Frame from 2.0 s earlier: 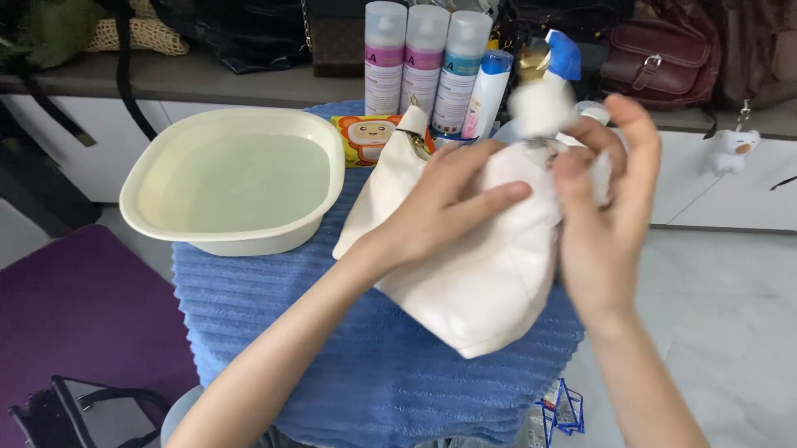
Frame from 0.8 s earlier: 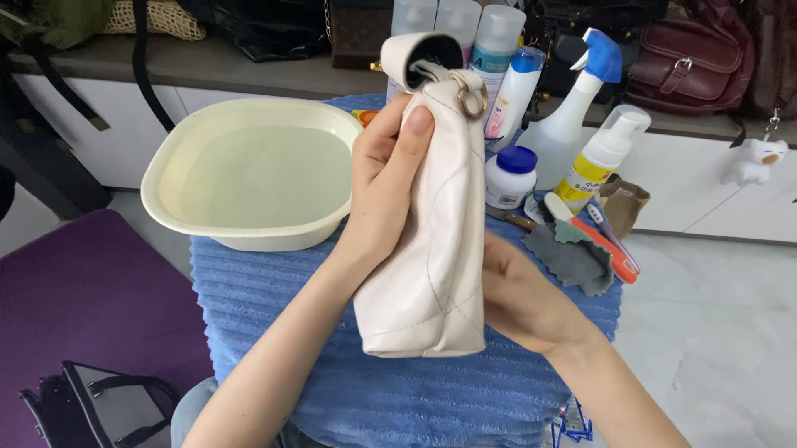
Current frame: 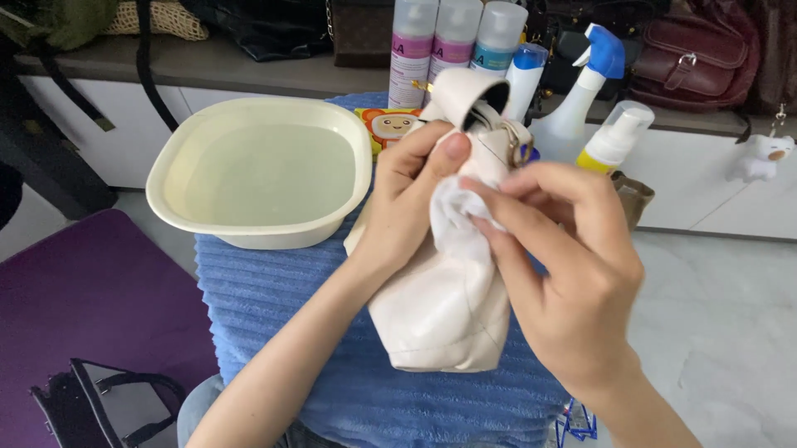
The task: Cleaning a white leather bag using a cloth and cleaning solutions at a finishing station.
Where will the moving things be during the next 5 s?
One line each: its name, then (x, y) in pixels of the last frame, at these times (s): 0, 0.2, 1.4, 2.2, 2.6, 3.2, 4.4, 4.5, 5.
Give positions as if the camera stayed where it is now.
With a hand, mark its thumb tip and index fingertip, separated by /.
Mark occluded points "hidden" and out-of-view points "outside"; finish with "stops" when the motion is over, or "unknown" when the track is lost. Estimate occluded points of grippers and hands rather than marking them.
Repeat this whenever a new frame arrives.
white quilted leather bag: (442, 255) (439, 244) (420, 213) (439, 231) (464, 214) (456, 242) (535, 237) (540, 246) (505, 224)
small white wipe cloth: (461, 218) (473, 260) (454, 242) (450, 195) (446, 293) (498, 216) hidden hidden (534, 205)
left hand: (458, 138)/(452, 177) (440, 130)/(438, 167) (400, 115)/(403, 156) (445, 128)/(442, 161) (464, 148)/(478, 146) (498, 184)/(500, 186) (439, 151)/(402, 137) (452, 158)/(439, 163) (437, 152)/(434, 145)
right hand: (489, 204)/(476, 178) (498, 259)/(493, 243) (443, 273)/(438, 258) (473, 230)/(444, 211) (465, 327)/(438, 314) (502, 267)/(490, 240) (667, 212)/(638, 180) (687, 216)/(641, 181) (519, 222)/(542, 168)

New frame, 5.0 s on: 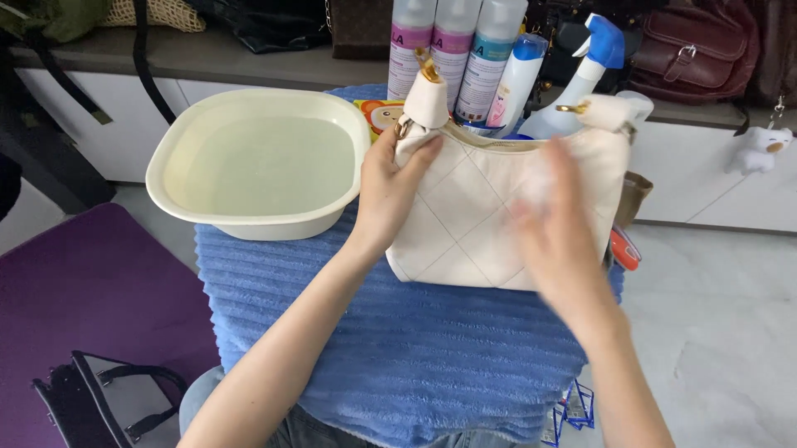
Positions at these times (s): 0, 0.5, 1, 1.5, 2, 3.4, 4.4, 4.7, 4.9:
small white wipe cloth: (533, 193) (557, 252) (509, 195) (418, 263) (563, 270) (528, 170) (473, 235) (458, 252) (449, 263)
left hand: (437, 140)/(434, 133) (431, 141)/(427, 130) (440, 141)/(429, 119) (433, 143)/(424, 125) (434, 136)/(427, 122) (433, 138)/(416, 118) (439, 138)/(427, 132) stops
right hand: (519, 209)/(541, 156) (552, 275)/(533, 268) (499, 193)/(488, 188) (416, 256)/(414, 248) (543, 274)/(542, 276) (539, 172)/(534, 172) (451, 162)/(445, 166) (437, 221)/(429, 227) (457, 255)/(450, 258)

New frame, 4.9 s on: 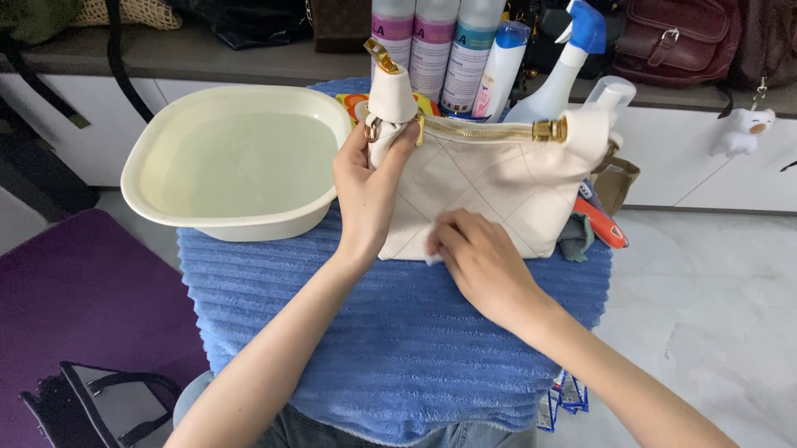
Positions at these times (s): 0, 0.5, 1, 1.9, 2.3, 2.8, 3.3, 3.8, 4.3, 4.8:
white quilted leather bag: (483, 197) (482, 201) (492, 211) (488, 206) (493, 213) (495, 215) (525, 225) (466, 201) (430, 215) (428, 217)
small white wipe cloth: (435, 255) (632, 205) (601, 247) hidden hidden (698, 182) (632, 162) (521, 155) (492, 233) (448, 266)
left hand: (411, 131)/(403, 128) (417, 125)/(407, 127) (420, 125)/(394, 103) (414, 129)/(386, 96) (421, 132)/(392, 95) (409, 136)/(378, 120) (429, 91)/(415, 70) (492, 245)/(496, 159) (427, 215)/(440, 170) (428, 209)/(447, 185)
right hand: (442, 247)/(436, 250) (610, 206)/(645, 180) (587, 222)/(606, 215) (559, 191)/(560, 206) (461, 307)/(471, 314) (613, 245)/(714, 151) (687, 185)/(670, 188) (559, 207)/(540, 177) (501, 234)/(551, 214) (444, 252)/(472, 236)

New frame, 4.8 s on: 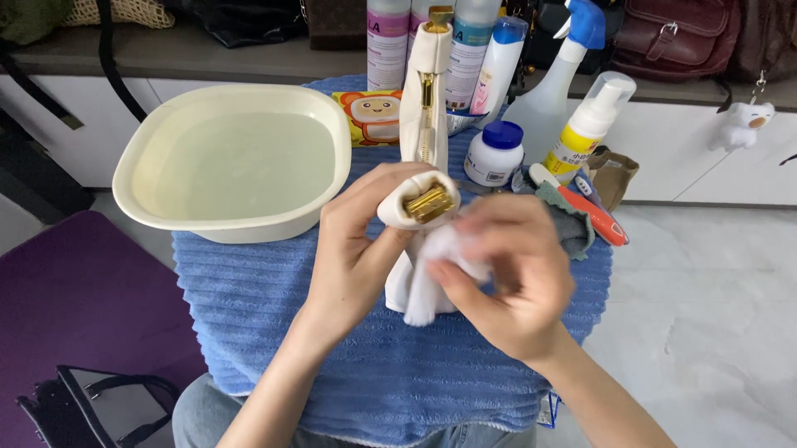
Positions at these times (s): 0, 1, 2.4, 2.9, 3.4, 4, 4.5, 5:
white quilted leather bag: (421, 218) (411, 216) (370, 186) (351, 188) (353, 195) (363, 200) (365, 209) (385, 219)
small white wipe cloth: (442, 268) (464, 289) (361, 230) (367, 226) hidden hidden hidden (454, 132)
left hand: (420, 209)/(440, 184) (381, 188)/(382, 204) (337, 205)/(274, 167) (297, 218)/(254, 186) (288, 213)/(254, 191) (294, 211)/(260, 191) (290, 212)/(262, 200) (324, 171)/(312, 149)
right hand: (438, 253)/(466, 237) (439, 292)/(466, 260) (373, 233)/(359, 200) (359, 231)/(339, 230) (377, 220)/(374, 220) (411, 218)/(409, 216) (418, 249)/(413, 245) (462, 139)/(467, 136)

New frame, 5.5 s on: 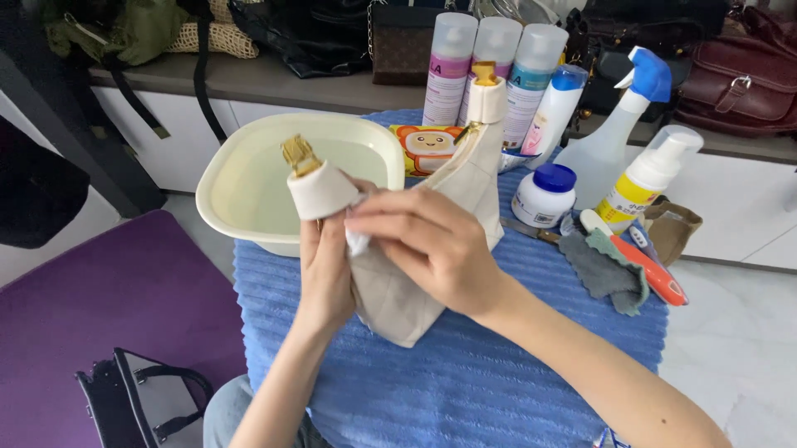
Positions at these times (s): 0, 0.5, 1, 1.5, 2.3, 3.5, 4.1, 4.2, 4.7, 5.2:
white quilted leather bag: (430, 243) (393, 234) (394, 235) (381, 232) stops
small white wipe cloth: (357, 236) (368, 332) (357, 256) (379, 315) (412, 210) (407, 207) (402, 216) (403, 229) (358, 336) (441, 238)
left hand: (339, 209)/(343, 176) (291, 203)/(301, 183) (298, 204)/(310, 183) (276, 204)/(285, 177) (274, 210)/(287, 186) (273, 211)/(283, 190) (274, 210)/(285, 189) (276, 211)/(287, 189) (270, 216)/(280, 194) (268, 216)/(279, 192)
right hand: (372, 233)/(355, 218) (374, 335)/(370, 341) (365, 247)/(350, 243) (391, 300)/(383, 306) (413, 212)/(405, 200) (412, 208)/(408, 190) (410, 213)/(405, 200) (404, 228)/(399, 217) (356, 336)/(354, 334) (436, 239)/(435, 237)

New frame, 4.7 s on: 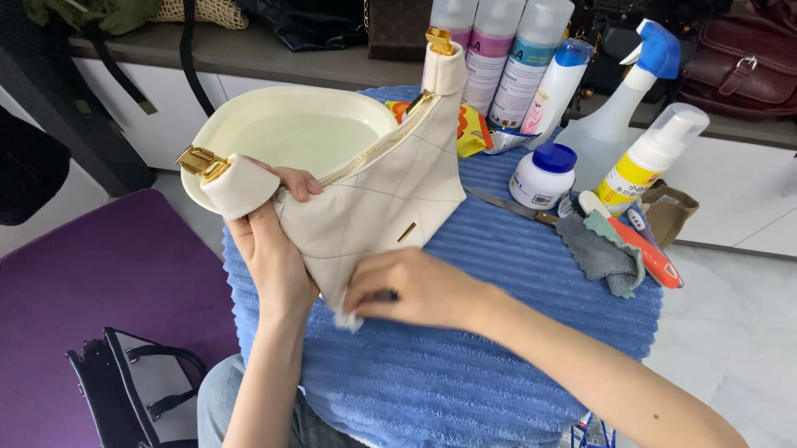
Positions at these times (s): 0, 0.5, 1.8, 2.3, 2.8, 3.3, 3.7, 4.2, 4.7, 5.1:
small white wipe cloth: (347, 315) (435, 217) hidden (411, 187) (347, 242) (356, 215) (394, 137) (322, 196) (321, 211) (359, 196)
left hand: (255, 189)/(266, 166) (253, 189)/(264, 164) (256, 189)/(269, 161) (252, 189)/(266, 164) (248, 190)/(262, 166) (247, 188)/(261, 167) (246, 188)/(260, 175) (234, 187)/(254, 183) stops
right hand: (345, 314)/(343, 313) (430, 218)/(429, 216) (379, 273)/(368, 271) (413, 182)/(406, 174) (357, 239)/(344, 230) (352, 216)/(351, 211) (385, 145)/(385, 146) (340, 206)/(321, 197) (339, 214)/(321, 207) (360, 201)/(353, 197)

